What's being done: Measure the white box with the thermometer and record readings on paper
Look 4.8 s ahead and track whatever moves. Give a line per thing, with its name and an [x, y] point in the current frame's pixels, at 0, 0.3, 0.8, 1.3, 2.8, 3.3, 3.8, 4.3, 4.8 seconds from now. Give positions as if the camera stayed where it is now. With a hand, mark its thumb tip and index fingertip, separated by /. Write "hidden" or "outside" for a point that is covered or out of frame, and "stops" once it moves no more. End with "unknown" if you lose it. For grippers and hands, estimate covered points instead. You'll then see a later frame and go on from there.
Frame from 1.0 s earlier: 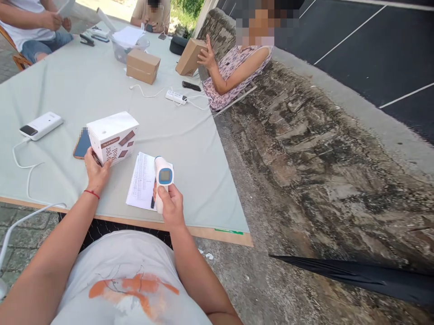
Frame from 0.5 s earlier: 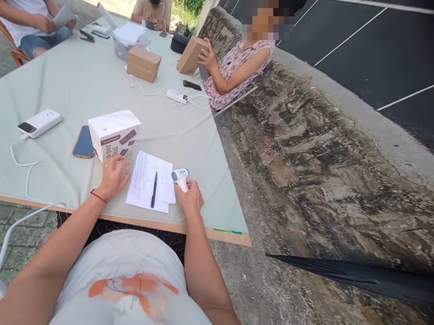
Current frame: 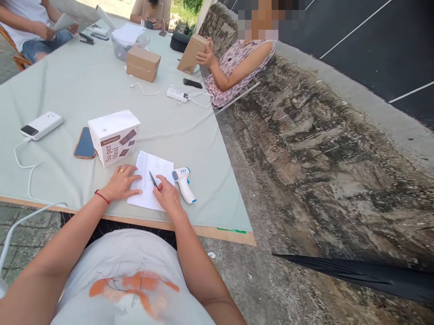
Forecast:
black pen: [153, 181] [157, 191] [167, 198] [162, 197] [164, 197] [163, 197] [165, 197] [165, 199] [152, 195]
left hand: [142, 193]/[141, 179] [142, 194]/[141, 179] [142, 194]/[141, 179] [142, 194]/[141, 179] [141, 193]/[140, 179] [141, 193]/[140, 178] [141, 193]/[140, 178] [138, 183]/[137, 174] [119, 161]/[93, 141]
right hand: [155, 187]/[154, 178] [154, 190]/[156, 180] [152, 191]/[151, 191] [150, 192]/[149, 194] [150, 192]/[149, 194] [150, 191]/[150, 194] [152, 191]/[152, 194] [153, 190]/[151, 190] [165, 188]/[155, 179]

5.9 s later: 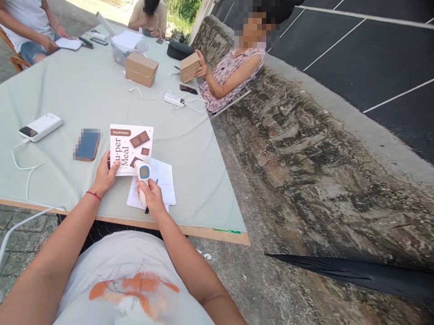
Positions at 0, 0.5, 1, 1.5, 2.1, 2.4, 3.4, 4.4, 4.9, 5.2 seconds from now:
white Super Meal box: [131, 149] [132, 150] [133, 150] [133, 150] [121, 142] stops
white and blue infrared thermometer: [143, 177] [142, 178] [142, 178] [152, 181] [159, 181] [168, 176] [186, 187] stops
black pen: [152, 194] [152, 194] [152, 194] [152, 194] [152, 194] [152, 194] [157, 186] [162, 199] stops
left hand: [120, 161]/[116, 151] [121, 162]/[116, 150] [125, 167]/[117, 151] [124, 168]/[109, 149] [114, 163]/[97, 149] [124, 172]/[122, 165] [140, 191]/[139, 175] stops
right hand: [140, 181]/[138, 186] [137, 180]/[137, 188] [137, 181]/[137, 189] [146, 185]/[146, 188] [151, 187]/[152, 188] [163, 182]/[163, 180] [162, 190]/[160, 190] [150, 195]/[149, 197] stops

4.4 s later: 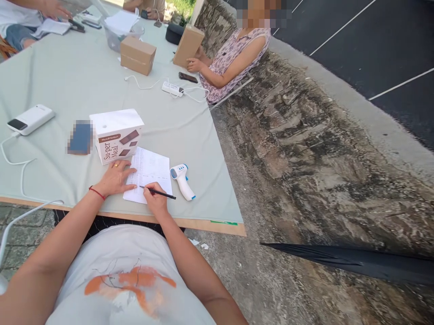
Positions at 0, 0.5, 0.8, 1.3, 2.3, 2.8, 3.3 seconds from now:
left hand: [136, 187]/[135, 172] [135, 187]/[135, 172] [135, 187]/[134, 172] [136, 187]/[135, 171] [135, 187]/[134, 172] [127, 171]/[122, 163] unknown
right hand: [146, 189]/[145, 191] [146, 189]/[146, 191] [147, 189]/[146, 191] [147, 189]/[147, 191] [149, 189]/[148, 190] [154, 184]/[150, 180] [175, 183]/[183, 176]

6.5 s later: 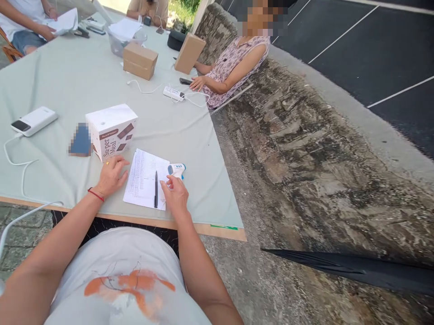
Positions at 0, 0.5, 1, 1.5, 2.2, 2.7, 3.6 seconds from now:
black pen: [156, 190] [154, 189] [166, 193] [161, 194] stops
left hand: [126, 171]/[128, 164] [138, 191]/[137, 176] stops
right hand: [162, 183]/[165, 178] [152, 191]/[154, 182] [147, 192]/[146, 191] stops

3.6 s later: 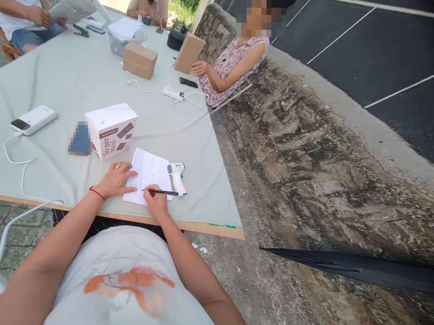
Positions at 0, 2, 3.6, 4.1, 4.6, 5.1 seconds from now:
white Super Meal box: [111, 131] hidden [121, 140] [118, 138] [114, 136] [110, 133]
white and blue infrared thermometer: [177, 177] [176, 174] hidden [150, 171] [175, 178] [175, 178]
black pen: [161, 191] [154, 182] stops
right hand: [147, 191]/[145, 191] [171, 181]/[181, 175] unknown

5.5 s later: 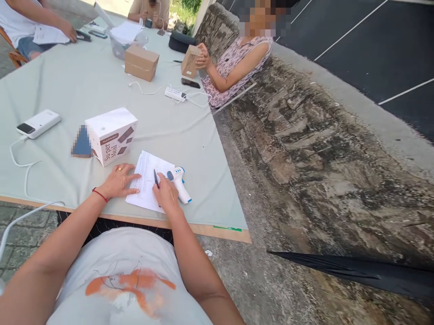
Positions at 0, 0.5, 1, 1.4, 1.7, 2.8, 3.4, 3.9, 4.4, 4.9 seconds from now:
black pen: [157, 181] [167, 201] [164, 198] [161, 199] [161, 199] [162, 200] [163, 200] [166, 200] [166, 203] [154, 191]
left hand: [139, 192]/[140, 177] [139, 191]/[139, 177] [139, 192]/[139, 177] [139, 192]/[139, 177] [139, 192]/[139, 176] [138, 192]/[138, 177] [140, 193]/[139, 178] [140, 193]/[139, 178] [140, 193]/[139, 178] [115, 162]/[106, 153]
right hand: [154, 184]/[154, 175] [158, 190]/[155, 188] [148, 195]/[147, 195] [147, 196]/[146, 196] [148, 196]/[147, 197] [149, 196]/[148, 197] [150, 196]/[149, 197] [151, 196]/[150, 197] [154, 193]/[151, 193] [168, 185]/[160, 177]

